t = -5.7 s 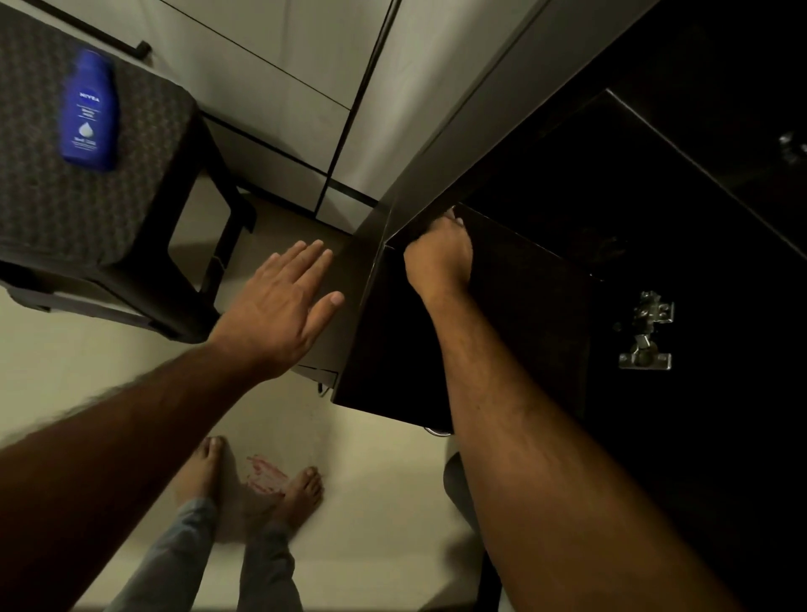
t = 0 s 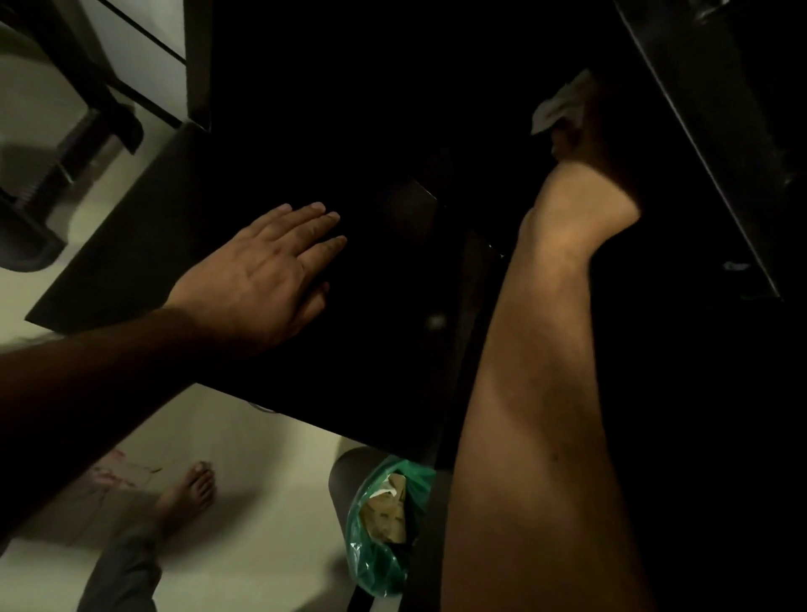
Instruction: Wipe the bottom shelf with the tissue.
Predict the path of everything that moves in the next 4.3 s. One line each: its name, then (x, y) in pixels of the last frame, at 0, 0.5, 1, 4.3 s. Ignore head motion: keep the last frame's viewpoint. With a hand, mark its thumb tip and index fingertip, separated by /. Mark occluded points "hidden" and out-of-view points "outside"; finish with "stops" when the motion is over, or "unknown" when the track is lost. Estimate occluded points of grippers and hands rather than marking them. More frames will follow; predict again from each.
crumpled white tissue: hidden (458, 174) (416, 174) (207, 132)
left hand: (327, 288)/(339, 229) (328, 284)/(336, 233) (303, 271)/(317, 223) (65, 155)/(94, 101)

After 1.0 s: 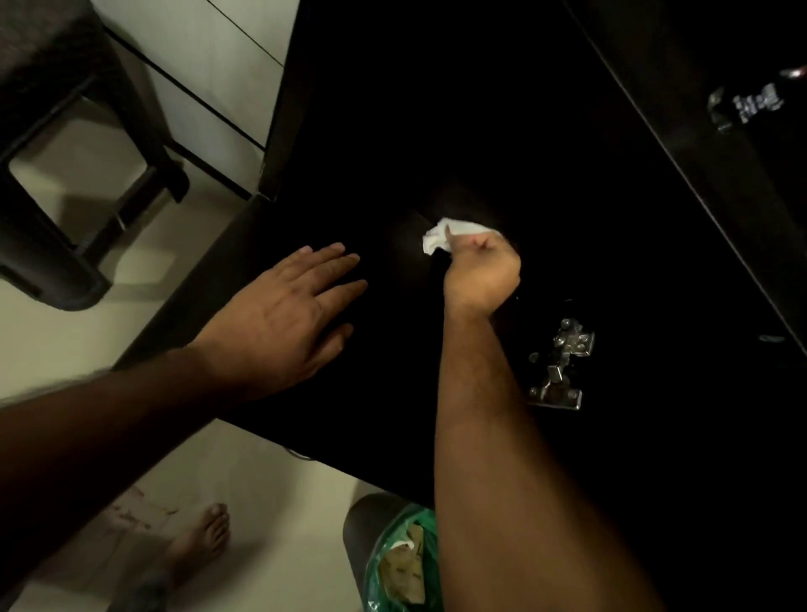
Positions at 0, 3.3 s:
crumpled white tissue: (450, 233) (271, 202)
left hand: (351, 326)/(361, 279) (163, 231)/(183, 181)
right hand: (457, 226)/(456, 238) (284, 192)/(278, 184)

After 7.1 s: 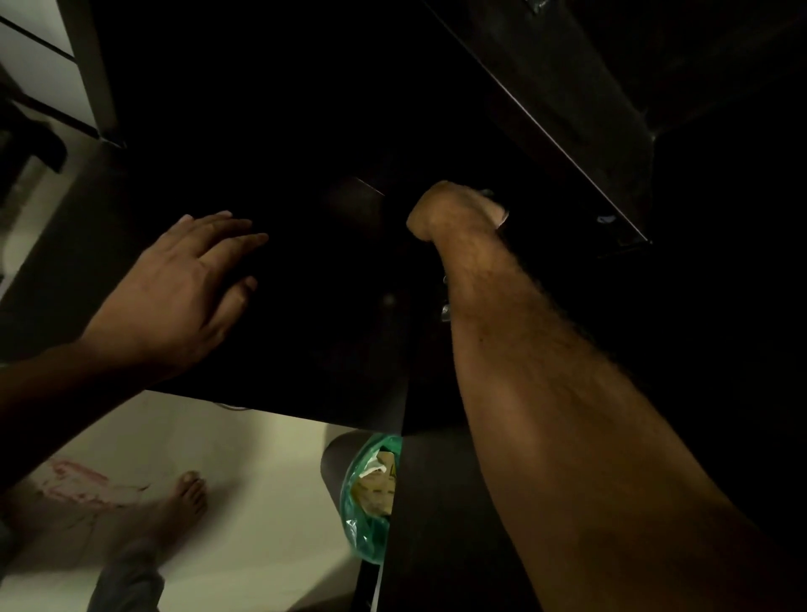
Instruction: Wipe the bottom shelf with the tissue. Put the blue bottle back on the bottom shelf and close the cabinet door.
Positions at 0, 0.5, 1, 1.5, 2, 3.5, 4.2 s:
crumpled white tissue: hidden hidden (414, 245) (329, 298) (279, 360) hidden outside
left hand: (251, 278)/(259, 229) (247, 276)/(254, 231) (239, 293)/(246, 244) (198, 319)/(222, 270) (130, 372)/(148, 309) unknown

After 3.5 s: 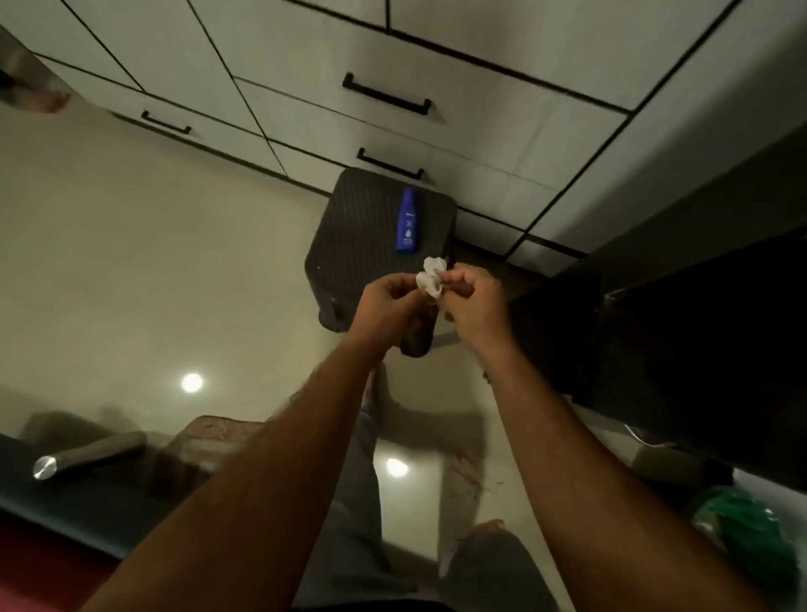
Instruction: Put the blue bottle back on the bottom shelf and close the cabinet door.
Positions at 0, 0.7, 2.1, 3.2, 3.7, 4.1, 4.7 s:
crumpled white tissue: (431, 276) (371, 237) (356, 238) stops
blue Nivea lotion bottle: (407, 222) (407, 222) (440, 219) (705, 359) (782, 312) (773, 292) (766, 290)
left hand: (431, 292)/(431, 287) (358, 245)/(365, 240) (428, 234)/(426, 216) (675, 373)/(683, 345) (744, 321)/(749, 295) (744, 301)/(746, 275) (739, 300)/(739, 274)
right hand: (432, 289)/(434, 279) (372, 241)/(371, 237) (442, 232)/(445, 221) (695, 384)/(710, 366) (767, 333)/(780, 323) (767, 311)/(780, 298) (756, 310)/(769, 294)

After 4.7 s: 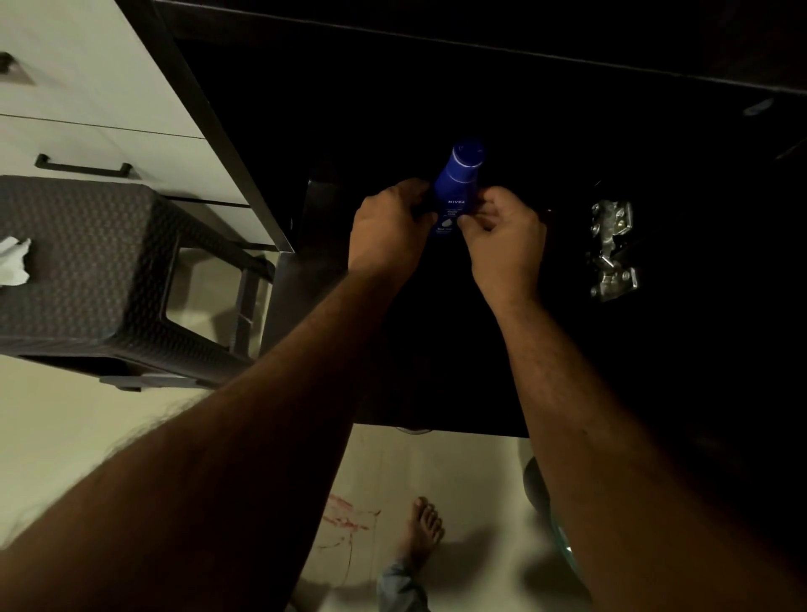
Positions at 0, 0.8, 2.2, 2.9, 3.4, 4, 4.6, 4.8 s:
blue Nivea lotion bottle: (456, 189) (421, 236) (421, 236) (421, 236) (421, 236) hidden hidden hidden
left hand: (430, 211)/(424, 179) (368, 406)/(343, 249) unknown
right hand: (461, 219)/(471, 196) (481, 382)/(502, 345) unknown

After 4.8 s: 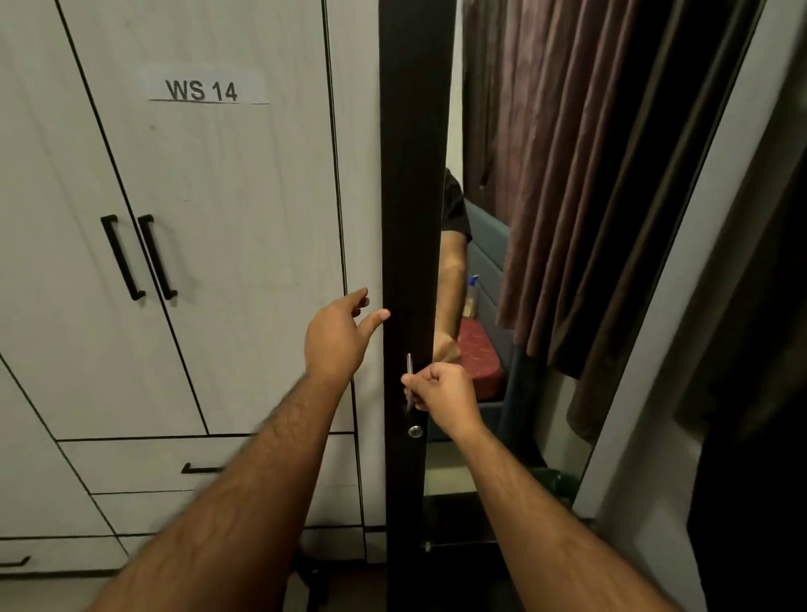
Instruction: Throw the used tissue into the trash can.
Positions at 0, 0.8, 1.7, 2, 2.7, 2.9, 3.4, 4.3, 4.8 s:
crumpled white tissue: (187, 596) (187, 596) (187, 596) (182, 594) (225, 600) outside outside outside outside
dark cabinet door with mirror: (542, 278) (467, 596) (467, 596) (467, 596) (467, 596) (467, 596) (467, 596) hidden hidden
left hand: (387, 307)/(362, 286) (358, 427)/(344, 408) outside/(151, 607) outside/(167, 604) (221, 599)/(225, 589) outside/(269, 601) outside outside outside
right hand: (404, 374)/(409, 385) (400, 459)/(408, 475) (206, 608)/(213, 589) (200, 598)/(203, 568) (231, 604)/(227, 601) outside outside outside outside

